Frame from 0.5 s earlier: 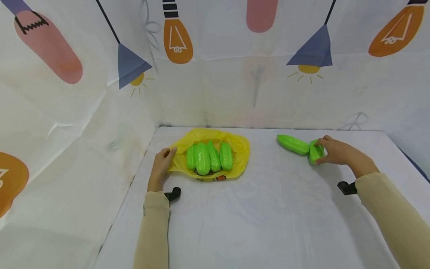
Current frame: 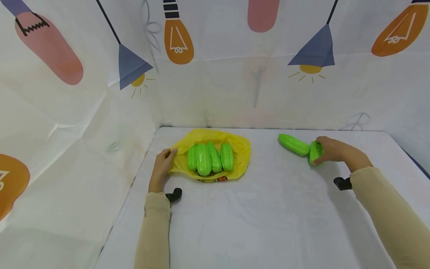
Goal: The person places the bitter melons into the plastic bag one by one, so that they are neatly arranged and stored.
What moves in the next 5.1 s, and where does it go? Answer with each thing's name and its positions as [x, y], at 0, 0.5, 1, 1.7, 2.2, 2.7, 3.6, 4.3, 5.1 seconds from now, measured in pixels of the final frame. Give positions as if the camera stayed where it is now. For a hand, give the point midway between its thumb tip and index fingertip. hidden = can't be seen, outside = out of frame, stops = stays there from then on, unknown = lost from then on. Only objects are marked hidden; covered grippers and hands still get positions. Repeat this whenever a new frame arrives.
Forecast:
green bitter melon: [316, 153] [317, 152] [319, 153] [321, 154] [317, 155] [315, 154] [317, 144] [247, 140] [222, 154]
right hand: [318, 154] [319, 153] [322, 155] [325, 157] [320, 157] [316, 156] [317, 147] [246, 142] [219, 155]

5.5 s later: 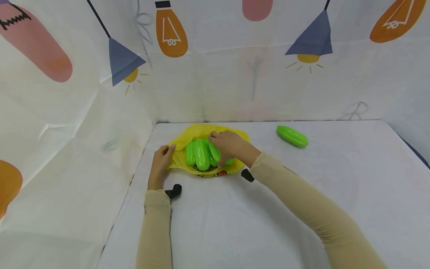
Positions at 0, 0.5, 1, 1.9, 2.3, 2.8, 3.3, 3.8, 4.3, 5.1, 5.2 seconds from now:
right hand: [212, 153] [215, 154] [215, 154] [215, 147] [261, 136] [294, 140] [294, 138] [294, 139] [294, 139] [299, 139] [299, 138]

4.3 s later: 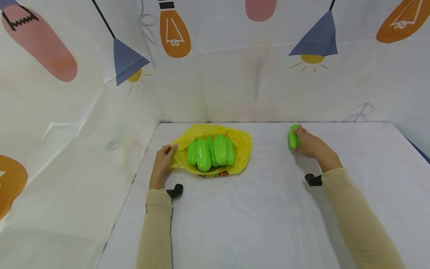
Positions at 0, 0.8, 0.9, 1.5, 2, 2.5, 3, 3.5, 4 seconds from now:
green bitter melon: [294, 137] [298, 139] [299, 138] [244, 135] [232, 146] [234, 149] stops
right hand: [297, 140] [302, 140] [302, 140] [247, 137] [234, 148] [238, 154] stops

